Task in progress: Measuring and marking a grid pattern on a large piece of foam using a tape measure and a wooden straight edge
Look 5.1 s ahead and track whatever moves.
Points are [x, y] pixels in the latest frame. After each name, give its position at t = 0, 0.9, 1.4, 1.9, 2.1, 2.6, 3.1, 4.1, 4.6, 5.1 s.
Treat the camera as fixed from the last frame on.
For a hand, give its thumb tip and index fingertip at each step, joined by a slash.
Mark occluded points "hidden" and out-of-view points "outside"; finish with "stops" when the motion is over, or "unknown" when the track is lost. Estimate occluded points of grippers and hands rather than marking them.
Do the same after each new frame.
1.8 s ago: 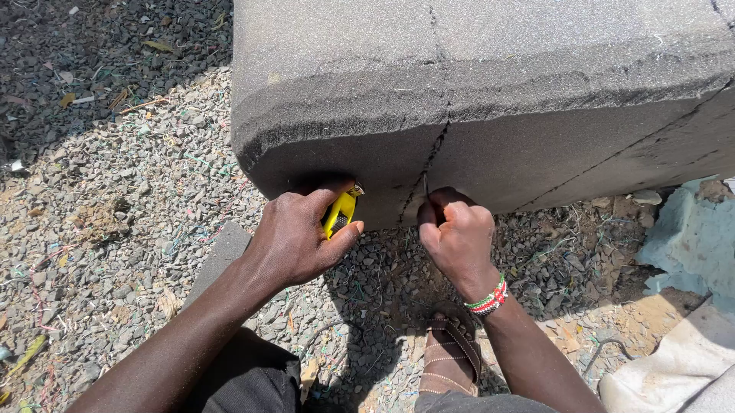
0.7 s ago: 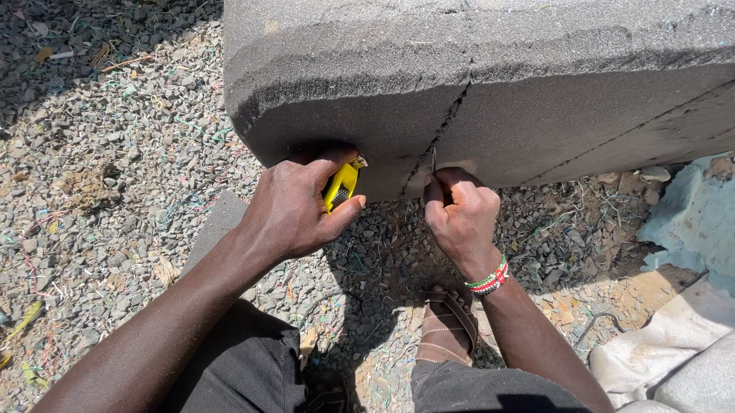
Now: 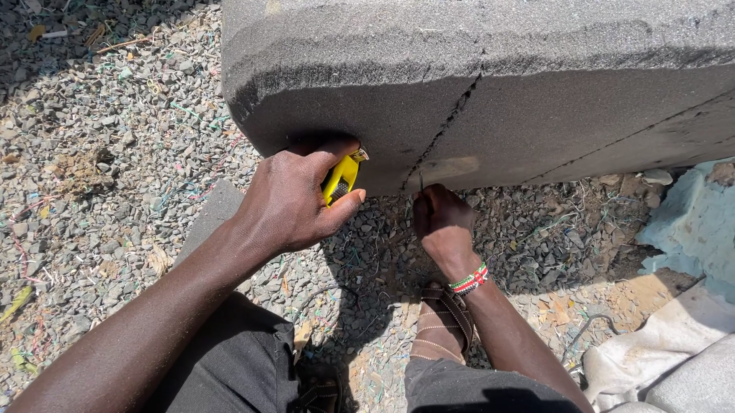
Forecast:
long steel nail: [421, 182] [420, 181] [424, 180] [419, 180] [411, 204] [409, 208] [408, 210] [405, 199] [408, 194] [406, 208]
left hand: [355, 193]/[359, 144] [355, 190]/[359, 145] [356, 190]/[358, 145] [358, 191]/[359, 149] [355, 193]/[357, 149] [356, 192]/[358, 146] [358, 192]/[357, 148] [357, 194]/[359, 149] [356, 191]/[353, 153] [361, 188]/[347, 165]
right hand: [415, 190]/[421, 211] [417, 194]/[418, 205] [419, 189]/[420, 201] [415, 190]/[414, 192] [412, 211]/[408, 219] [410, 219]/[409, 226] [407, 223]/[416, 227] [397, 209]/[410, 225] [405, 209]/[409, 220] [410, 207]/[409, 215]

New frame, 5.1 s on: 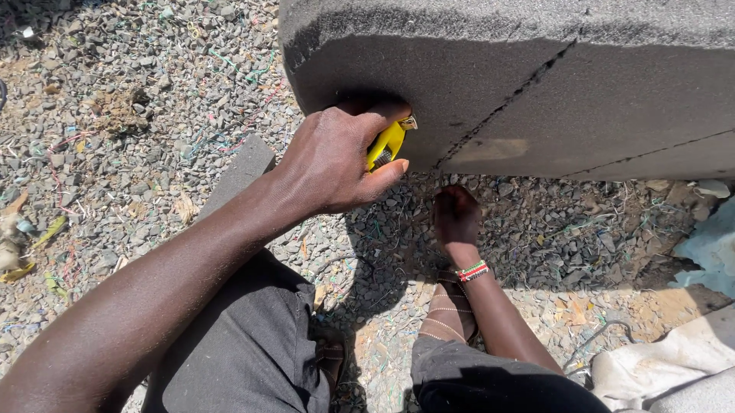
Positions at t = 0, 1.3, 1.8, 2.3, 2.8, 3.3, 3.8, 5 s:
long steel nail: [440, 186] [449, 169] [528, 145] [453, 183] [449, 176] [464, 173] [500, 157] [578, 137]
left hand: [409, 155]/[397, 129] [402, 159]/[407, 114] [397, 159]/[405, 112] [401, 157]/[411, 110] [400, 161]/[408, 115] [398, 159]/[408, 113] [396, 162]/[407, 116] [398, 164]/[404, 119]
right hand: [444, 185]/[441, 193] [446, 175]/[446, 181] [510, 164]/[520, 148] [450, 202]/[454, 201] [459, 189]/[460, 189] [461, 164]/[458, 166] [502, 145]/[497, 142] [578, 150]/[569, 128]

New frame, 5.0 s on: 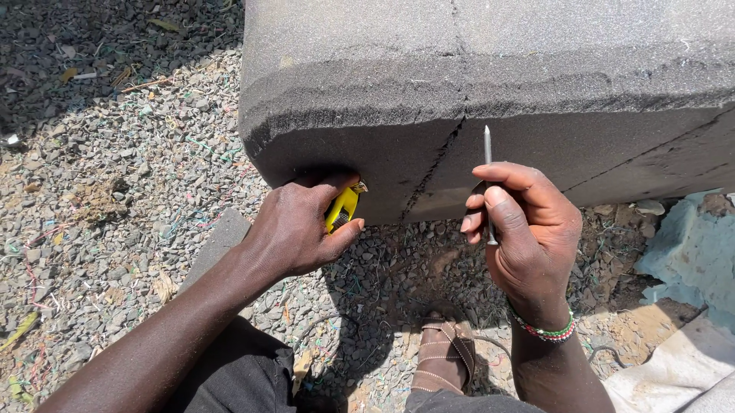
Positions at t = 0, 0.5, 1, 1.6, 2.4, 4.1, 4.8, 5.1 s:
yellow and black tape measure: [342, 208] [371, 236] [373, 308] [438, 311] [415, 296] [408, 290] [414, 298] [419, 300]
long steel nail: [489, 181] outside outside outside hidden outside outside outside
left hand: [357, 218]/[358, 180] [389, 254]/[385, 210] [391, 336]/[393, 286] [452, 343]/[463, 279] [428, 324]/[434, 269] [421, 318]/[425, 262] [427, 328]/[433, 270] [432, 332]/[438, 270]
right hand: [490, 192]/[482, 174] outside outside outside unknown

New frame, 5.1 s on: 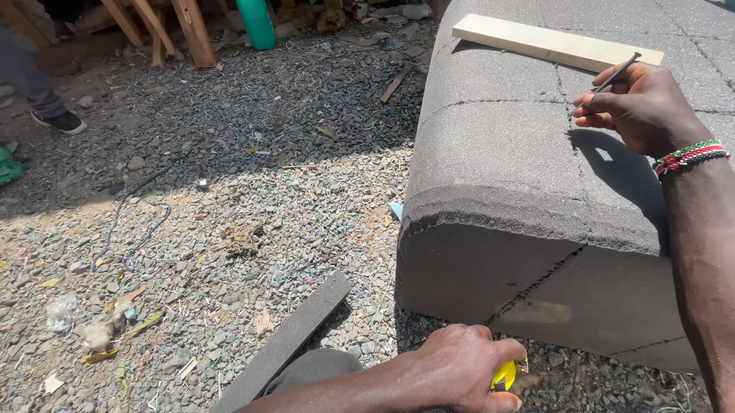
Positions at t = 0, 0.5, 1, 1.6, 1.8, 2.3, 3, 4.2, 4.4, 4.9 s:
long steel nail: [609, 80] [587, 118] [575, 135] [578, 146] [580, 138] [582, 120] [586, 94] [605, 186] [603, 178] [590, 150]
left hand: [518, 403]/[522, 356] [510, 403]/[518, 359] [503, 400]/[511, 355] [502, 400]/[508, 355] [502, 401]/[508, 356] [504, 402]/[509, 356] [505, 405]/[508, 361] [513, 406]/[520, 362] stops
right hand: [579, 99]/[592, 88] [574, 133]/[578, 120] [569, 152]/[571, 137] [569, 165]/[574, 154] [568, 158]/[574, 144] [563, 138]/[576, 123] [561, 100]/[575, 97] [583, 196]/[590, 185] [581, 186]/[590, 177] [571, 156]/[578, 148]

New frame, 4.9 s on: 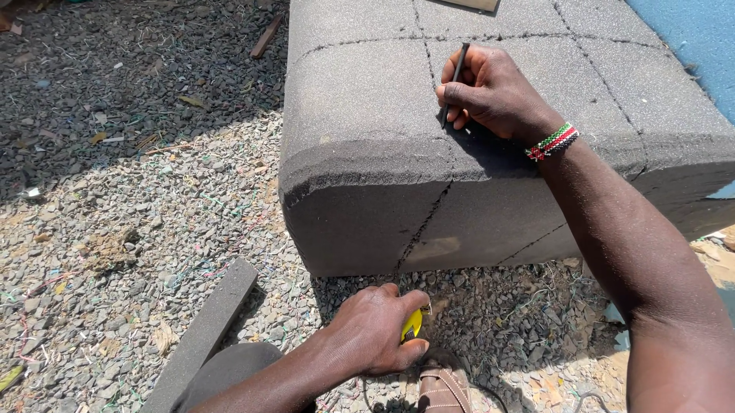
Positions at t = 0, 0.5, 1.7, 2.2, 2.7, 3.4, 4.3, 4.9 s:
yellow and black tape measure: [412, 325] [410, 327] [421, 335] [411, 334] [412, 334] [411, 335] [231, 128] [256, 153]
long steel nail: [455, 84] [471, 33] [485, 104] [456, 97] [446, 69] [454, 41] [508, 34] [586, 54]
left hand: [424, 346]/[424, 306] [422, 350]/[423, 307] [436, 358]/[438, 307] [424, 358]/[434, 301] [424, 358]/[438, 302] [423, 359]/[428, 308] [240, 109]/[225, 97] [264, 161]/[264, 130]
right hand: [439, 92]/[444, 83] [457, 43]/[465, 32] [467, 119]/[474, 102] [441, 112]/[450, 100] [429, 84]/[438, 70] [437, 42]/[437, 49] [513, 61]/[495, 40] [553, 92]/[572, 57]

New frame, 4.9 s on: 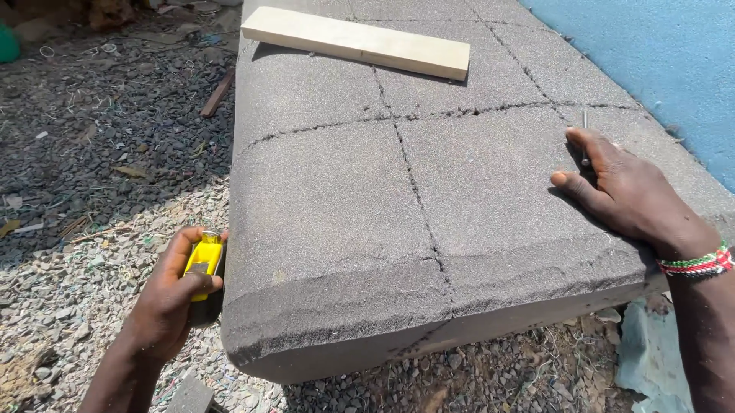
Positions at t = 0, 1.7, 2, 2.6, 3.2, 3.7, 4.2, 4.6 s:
yellow and black tape measure: [206, 273] [344, 187] [343, 181] [287, 109] outside outside hidden hidden
long steel nail: [586, 135] [509, 33] [450, 74] [457, 70] [447, 102] [441, 149] [438, 135] [494, 51]
wooden straight edge: [356, 42] [356, 42] [356, 42] [356, 42] [356, 42] [356, 42] [356, 42] [379, 88]
left hand: [217, 284]/[216, 240] [362, 190]/[332, 174] [361, 186]/[333, 163] [288, 87]/[296, 124] outside [478, 15]/outside unknown
right hand: [555, 179]/[567, 135] [476, 23]/[488, 39] [389, 102]/[434, 76] [390, 101]/[438, 87] [384, 103]/[424, 102] [380, 129]/[409, 142] [370, 128]/[410, 135] [438, 71]/[492, 40]

